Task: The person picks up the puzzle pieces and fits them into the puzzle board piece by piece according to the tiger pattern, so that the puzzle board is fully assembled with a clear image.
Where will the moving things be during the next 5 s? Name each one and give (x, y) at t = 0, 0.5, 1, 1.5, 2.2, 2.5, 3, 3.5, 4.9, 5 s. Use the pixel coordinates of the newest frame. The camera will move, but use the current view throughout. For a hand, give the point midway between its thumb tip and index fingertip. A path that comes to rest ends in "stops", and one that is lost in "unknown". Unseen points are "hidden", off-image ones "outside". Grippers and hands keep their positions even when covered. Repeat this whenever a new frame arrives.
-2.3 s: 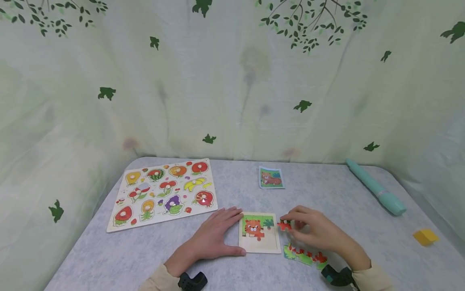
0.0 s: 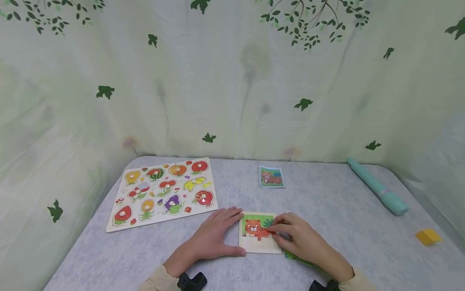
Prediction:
right hand: (263, 234) (263, 234) (263, 234) (263, 234) (262, 235) (262, 235) (269, 236) (278, 248) (278, 253) (278, 253)

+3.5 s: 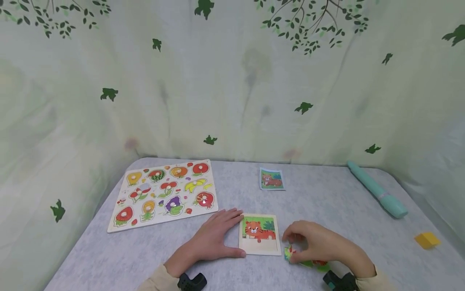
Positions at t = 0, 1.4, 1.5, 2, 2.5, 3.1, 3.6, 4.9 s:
green leafy corner puzzle piece: (289, 253) (289, 253) (288, 252) (286, 247) (280, 244) (273, 242) (268, 242) (255, 244)
right hand: (278, 250) (278, 255) (278, 255) (275, 250) (269, 245) (263, 244) (258, 242) (248, 246)

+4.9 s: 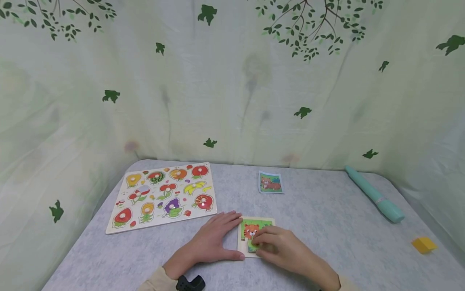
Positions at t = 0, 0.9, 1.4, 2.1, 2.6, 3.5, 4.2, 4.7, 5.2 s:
right hand: (247, 249) (243, 248) (241, 248) (241, 249) (242, 248) (247, 243) (261, 240) (274, 246) (285, 254)

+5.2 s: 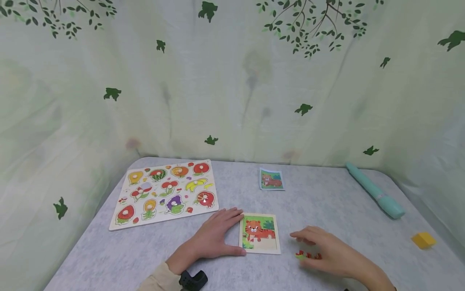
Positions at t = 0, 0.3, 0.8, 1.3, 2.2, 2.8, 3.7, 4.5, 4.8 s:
green tiger-paw edge puzzle piece: (304, 256) (304, 256) (304, 258) (304, 258) (300, 252) (294, 247) (283, 240) (273, 238) (270, 239)
right hand: (286, 249) (293, 256) (294, 257) (294, 258) (290, 252) (284, 248) (274, 240) (266, 238) (262, 240)

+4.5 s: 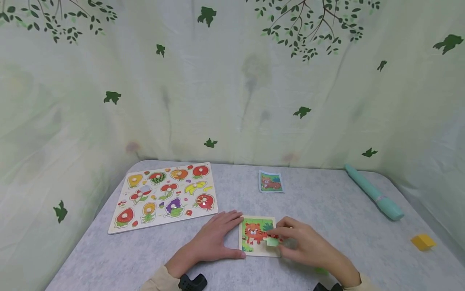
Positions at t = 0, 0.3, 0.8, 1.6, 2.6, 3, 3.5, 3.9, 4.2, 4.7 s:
green tiger-paw edge puzzle piece: (272, 241) (269, 242) (263, 246) stops
right hand: (266, 241) (262, 243) (257, 247) (254, 250) stops

